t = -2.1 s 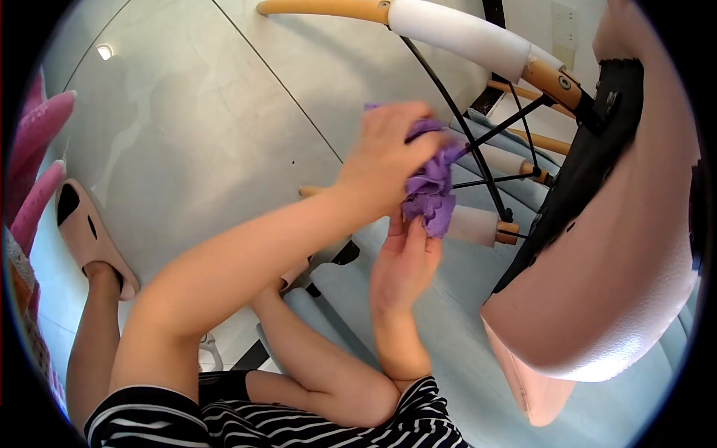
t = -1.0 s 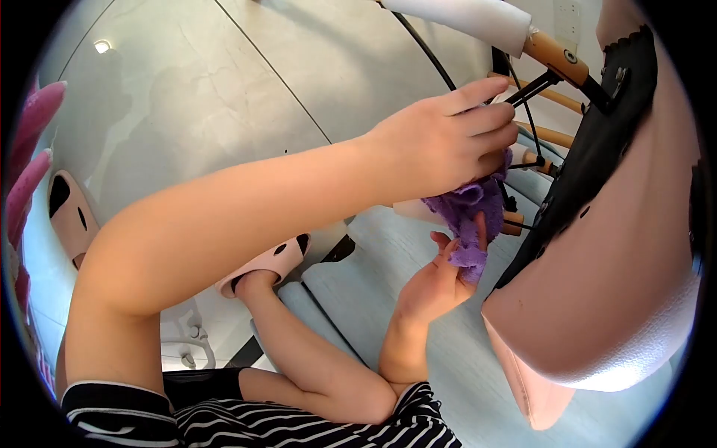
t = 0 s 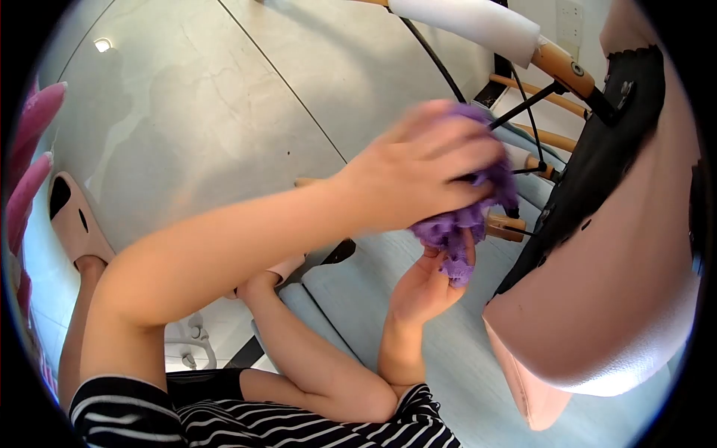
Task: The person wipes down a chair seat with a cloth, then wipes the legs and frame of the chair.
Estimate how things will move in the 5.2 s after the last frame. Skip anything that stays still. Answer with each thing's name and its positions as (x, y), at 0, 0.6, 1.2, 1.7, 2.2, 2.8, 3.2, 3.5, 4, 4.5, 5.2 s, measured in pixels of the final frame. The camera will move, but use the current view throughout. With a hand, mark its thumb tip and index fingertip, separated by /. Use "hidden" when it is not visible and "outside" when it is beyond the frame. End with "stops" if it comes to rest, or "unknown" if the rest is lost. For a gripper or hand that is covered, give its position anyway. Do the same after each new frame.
purple cloth: (462, 213) (450, 182) (427, 171) (465, 174) (463, 163) (415, 195) (446, 94) (439, 96) (464, 121) (435, 97) (436, 105)
left hand: (458, 185)/(481, 180) (476, 253)/(515, 237) (435, 182)/(439, 137) (461, 148)/(474, 126) (475, 167)/(482, 148) (425, 191)/(432, 176) (431, 36)/(449, 48) (432, 22)/(440, 32) (473, 83)/(472, 101) (430, 29)/(433, 36) (438, 35)/(455, 56)
right hand: (447, 252)/(463, 228) (467, 274)/(472, 243) (448, 270)/(458, 244) (457, 232)/(473, 207) (441, 242)/(457, 217) (432, 227)/(442, 201) (478, 176)/(495, 141) (455, 154)/(461, 123) (473, 176)/(477, 143) (451, 162)/(454, 135) (457, 181)/(459, 152)

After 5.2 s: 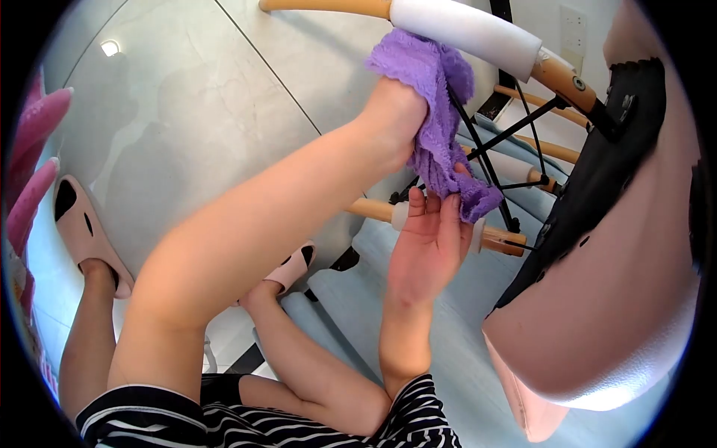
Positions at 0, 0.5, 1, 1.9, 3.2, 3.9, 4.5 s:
purple cloth: (439, 123) (469, 161) (401, 173) (493, 169) (487, 185) (463, 184) (384, 200)
left hand: (443, 54)/(459, 74) (487, 144)/(484, 148) (418, 160)/(420, 149) (475, 143)/(485, 137) (497, 162)/(496, 152) (472, 188)/(485, 167) (392, 187)/(392, 182)
right hand: (458, 199)/(461, 169) (455, 213)/(463, 185) (437, 218)/(447, 187) (497, 194)/(528, 167) (481, 238)/(499, 201) (465, 233)/(487, 196) (401, 223)/(413, 190)

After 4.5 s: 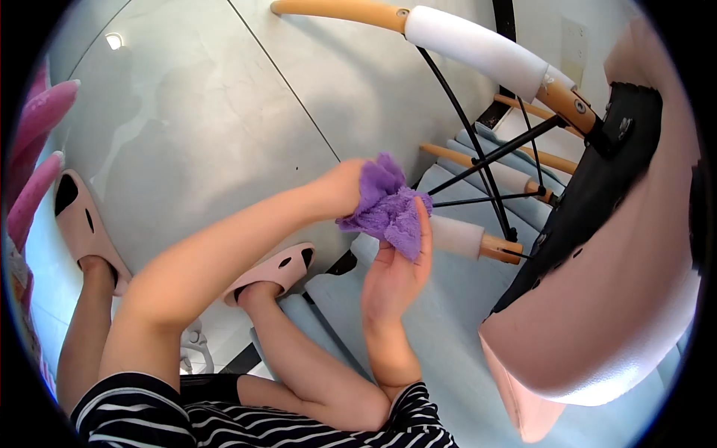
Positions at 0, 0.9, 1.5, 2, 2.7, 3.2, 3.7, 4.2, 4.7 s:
purple cloth: (389, 207) (473, 181) (461, 177) (420, 191) (464, 192) (403, 216) (540, 156) (487, 165) (443, 166)
left hand: (396, 194)/(396, 189) (493, 162)/(489, 156) (492, 152)/(492, 162) (454, 173)/(458, 175) (470, 196)/(481, 185) (405, 211)/(418, 200) (526, 165)/(534, 146) (476, 156)/(500, 143) (448, 175)/(470, 157)
right hand: (406, 231)/(417, 199) (472, 236)/(486, 196) (446, 237)/(465, 200) (427, 243)/(439, 209) (448, 252)/(465, 217) (404, 244)/(418, 214) (494, 272)/(511, 229) (458, 243)/(474, 208) (437, 249)/(451, 217)

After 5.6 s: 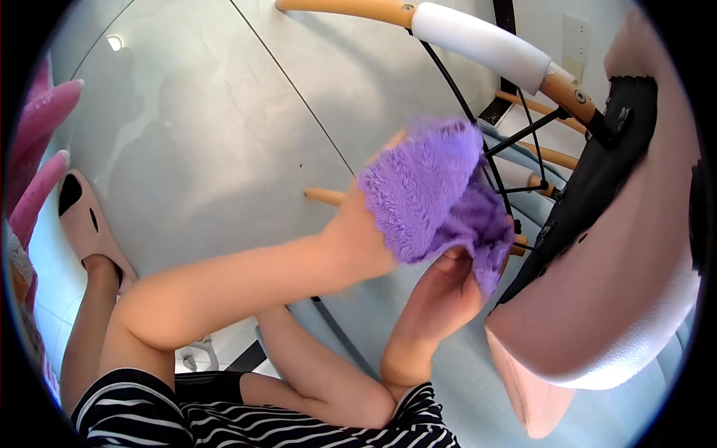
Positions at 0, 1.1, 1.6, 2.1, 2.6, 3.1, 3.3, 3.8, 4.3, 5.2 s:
purple cloth: (443, 196) (528, 114) (471, 135) (412, 199) (476, 159) (465, 97) (473, 91) (439, 115) (419, 161) (363, 201)
pink padded chair with wooden legs: (594, 197) (612, 201) (608, 180) (581, 206) (605, 237) (576, 218) (573, 218) (568, 224) (578, 221) (566, 248)
left hand: (460, 216)/(469, 176) (505, 91)/(526, 75) (466, 128)/(480, 92) (443, 287)/(448, 251) (497, 79)/(481, 82) (557, 52)/(525, 45) (558, 97)/(518, 40) (551, 122)/(516, 52) (524, 141)/(499, 66) (342, 198)/(355, 147)
right hand: (492, 253)/(502, 214) (556, 157)/(545, 126) (517, 183)/(510, 153) (520, 264)/(523, 223) (457, 370)/(488, 322) (471, 191)/(443, 153) (464, 177)/(434, 142) (465, 216)/(443, 190) (449, 239)/(434, 216) (443, 302)/(439, 273)

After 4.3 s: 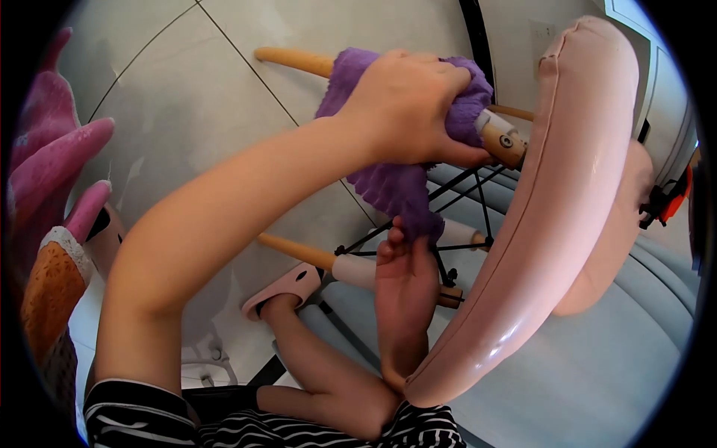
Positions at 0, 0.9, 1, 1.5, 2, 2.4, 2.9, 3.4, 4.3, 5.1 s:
purple cloth: (398, 179) (360, 212) (358, 248) (373, 221) (405, 240) (402, 249) (423, 254) (418, 279) (421, 256) (398, 282)
pink padded chair with wooden legs: (538, 207) (535, 230) stops
left hand: (471, 154)/(449, 100) (345, 210)/(351, 176) (330, 233)/(344, 198) (358, 157)/(366, 144) (409, 201)/(413, 188) (412, 206)/(406, 194) (417, 255)/(417, 242) (474, 201)/(454, 198) (416, 294)/(416, 287) (416, 245)/(426, 239)
right hand: (428, 235)/(415, 219) (431, 285)/(426, 263) (437, 303)/(434, 274) (416, 271)/(408, 244) (421, 281)/(415, 257) (420, 294)/(417, 268) (432, 314)/(443, 284) (431, 300)/(433, 276) (426, 313)/(424, 286) (418, 307)/(415, 291)

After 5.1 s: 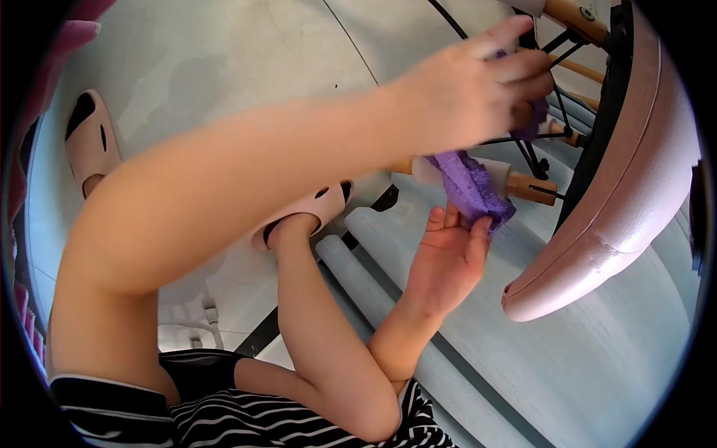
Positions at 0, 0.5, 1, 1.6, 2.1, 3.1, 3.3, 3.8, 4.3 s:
purple cloth: (468, 177) (438, 107) (449, 162) (446, 174) (420, 179) (381, 174) (402, 145) (445, 162) (445, 136)
left hand: (500, 116)/(511, 110) (523, 166)/(526, 162) (458, 95)/(463, 82) (497, 98)/(484, 98) (433, 147)/(428, 143) (373, 128)/(371, 132) (391, 57)/(409, 71) (521, 82)/(511, 76) (520, 73)/(513, 65)
right hand: (490, 222)/(487, 198) (486, 215)/(484, 190) (478, 208)/(475, 185) (472, 211)/(464, 189) (462, 207)/(457, 184) (429, 203)/(423, 181) (468, 219)/(463, 192) (473, 211)/(465, 187) (468, 207)/(461, 186)

